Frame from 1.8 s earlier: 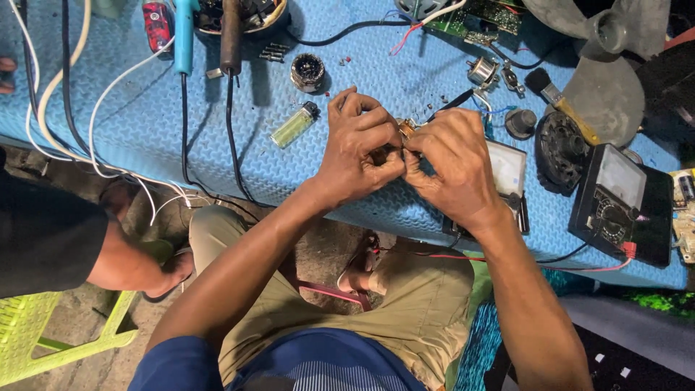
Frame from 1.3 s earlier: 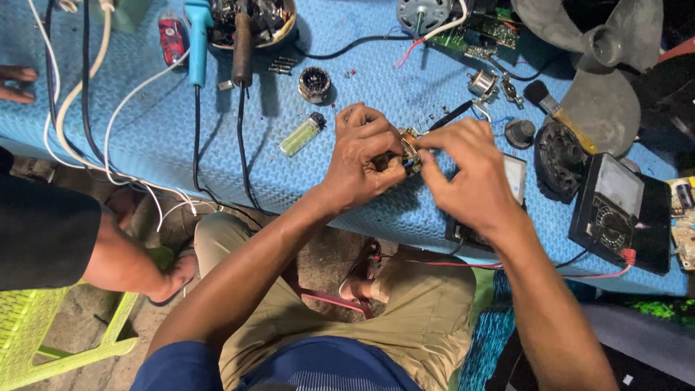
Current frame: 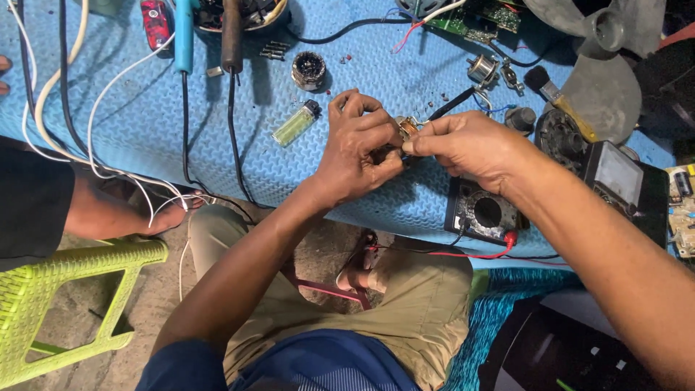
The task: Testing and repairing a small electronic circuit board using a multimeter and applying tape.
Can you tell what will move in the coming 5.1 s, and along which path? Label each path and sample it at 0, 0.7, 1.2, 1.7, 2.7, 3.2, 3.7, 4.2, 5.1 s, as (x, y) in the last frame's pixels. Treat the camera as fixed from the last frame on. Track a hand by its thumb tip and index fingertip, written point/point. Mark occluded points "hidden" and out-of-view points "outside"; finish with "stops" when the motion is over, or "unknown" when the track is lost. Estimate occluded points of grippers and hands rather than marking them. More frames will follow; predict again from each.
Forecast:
right hand: (417, 149)/(418, 152) (408, 154)/(405, 146) (408, 149)/(413, 153) (412, 149)/(407, 152) (404, 146)/(410, 150) (414, 141)/(417, 137) (416, 159)/(409, 146) (415, 158)/(406, 155) (406, 162)/(406, 157)

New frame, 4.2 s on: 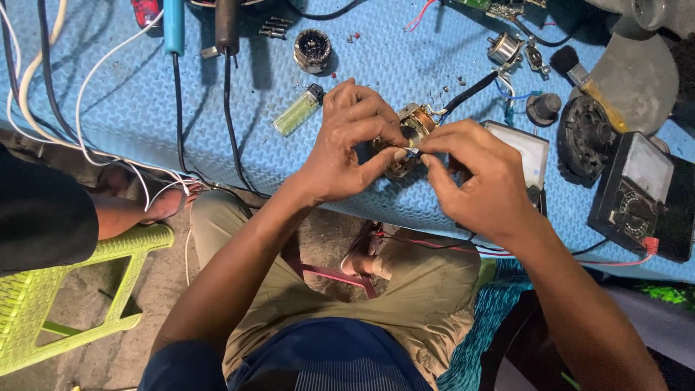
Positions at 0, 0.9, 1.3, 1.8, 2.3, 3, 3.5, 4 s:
left hand: (405, 148)/(404, 148) (405, 152)/(405, 154) (406, 145)/(409, 149) (405, 134)/(411, 134) (413, 138)/(409, 136) (343, 165)/(336, 169) (332, 229)/(333, 224) (354, 241)/(352, 236)
right hand: (427, 153)/(418, 150) (417, 157)/(418, 152) (418, 158)/(417, 153) (421, 141)/(418, 134) (421, 134)/(419, 132) (438, 283)/(445, 278) (461, 285)/(460, 277) (441, 291)/(446, 276)

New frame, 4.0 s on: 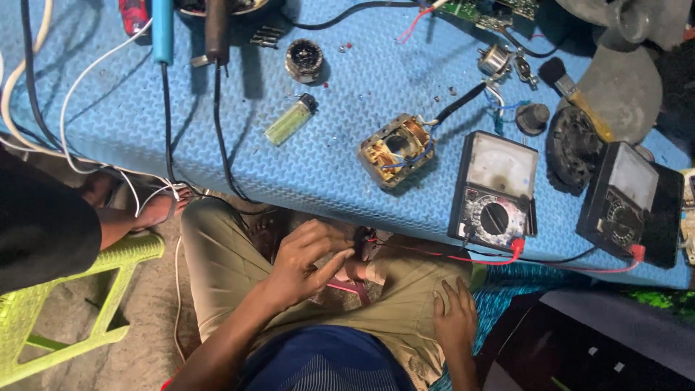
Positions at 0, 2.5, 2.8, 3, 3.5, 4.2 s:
red multimeter probe: hidden hidden (369, 231) (380, 263) (357, 283) (536, 314)
black multimeter test lead: hidden hidden hidden hidden (343, 238) (329, 186)
left hand: (353, 253)/(351, 247) outside outside (160, 190)/(180, 196) (341, 237)/(352, 212) (327, 195)/(332, 171)

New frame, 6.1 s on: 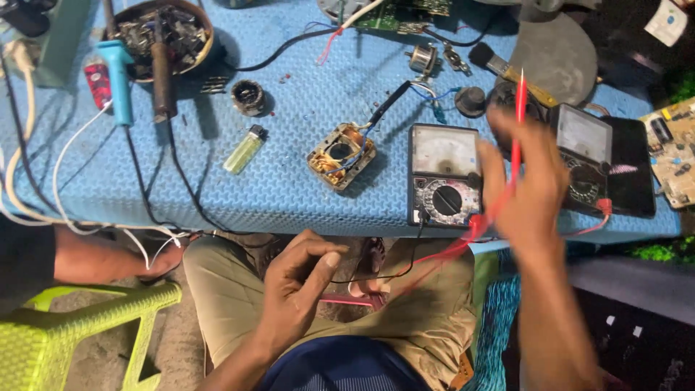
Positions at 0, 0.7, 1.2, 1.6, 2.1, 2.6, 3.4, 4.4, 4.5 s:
red multimeter probe: (520, 111) (479, 72) (491, 101) (503, 108) (522, 137) (516, 144) (512, 151) (519, 159) (520, 158)
black multimeter test lead: (337, 261) (352, 229) (408, 147) (435, 124) (437, 132) (443, 134) (449, 136) stops
left hand: (334, 255)/(347, 254) (359, 228)/(354, 214) (426, 146)/(421, 113) (452, 123)/(453, 104) (447, 125)/(451, 113) (450, 130)/(454, 121) (452, 138)/(454, 130) (435, 149)/(451, 133) (435, 149)/(450, 134)
right hand: (487, 149)/(495, 126) (459, 98)/(459, 77) (459, 122)/(474, 94) (494, 117)/(491, 89) (552, 144)/(526, 126) (535, 147)/(511, 135) (480, 141)/(493, 141) (466, 141)/(490, 145) (467, 139)/(489, 143)

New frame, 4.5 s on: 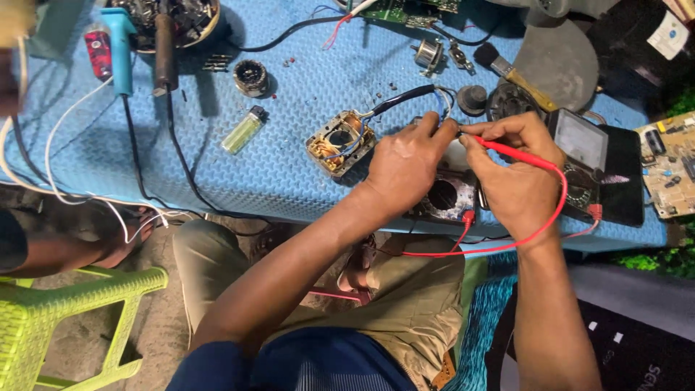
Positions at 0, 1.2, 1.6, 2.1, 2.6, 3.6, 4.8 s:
red multimeter probe: (516, 154) (532, 133) (530, 130) (532, 129) (529, 128) (467, 285) hidden
black multimeter test lead: (453, 134) (299, 160) (298, 153) (301, 151) (304, 152) (323, 258) hidden
left hand: (434, 143)/(449, 129) (300, 166)/(296, 161) (300, 159)/(298, 148) (302, 157)/(300, 146) (304, 155)/(302, 143) (325, 257)/(324, 253) (336, 152)/(332, 138)
right hand: (466, 133)/(487, 138) (487, 118)/(512, 119) (487, 117)/(509, 117) (485, 116)/(510, 115) (484, 115)/(508, 116) (433, 254)/(436, 253) (343, 306)/(344, 305)

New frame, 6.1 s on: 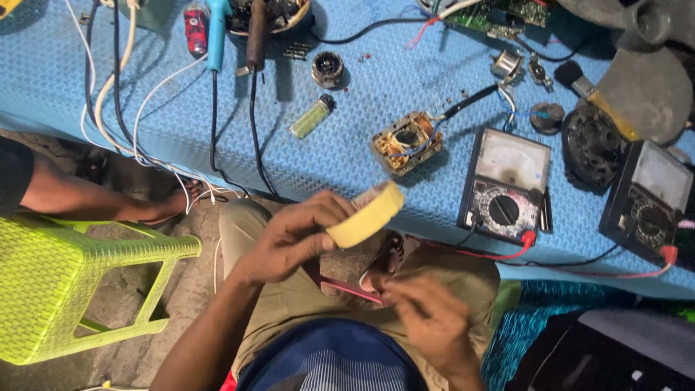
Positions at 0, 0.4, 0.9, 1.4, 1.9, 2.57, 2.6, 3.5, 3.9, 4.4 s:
roll of yellowish tape: (365, 215) (377, 256) (382, 265) (374, 267) (369, 257) (372, 268) (373, 267) (361, 321) (359, 346) (359, 377)
left hand: (335, 243)/(346, 238) (345, 284)/(355, 279) (359, 300)/(372, 288) (376, 313)/(372, 304) (371, 302)/(369, 295) (371, 314)/(375, 304) (371, 312)/(372, 303) (381, 294)/(383, 288) (380, 315)/(380, 313) (383, 351)/(384, 349)
right hand: (389, 296)/(390, 289) (414, 271)/(419, 254) (416, 274)/(423, 267) (417, 282)/(418, 279) (436, 270)/(419, 250) (412, 281)/(408, 277) (413, 280)/(409, 276) (390, 311)/(391, 286) (394, 318)/(392, 317) (395, 352)/(391, 352)

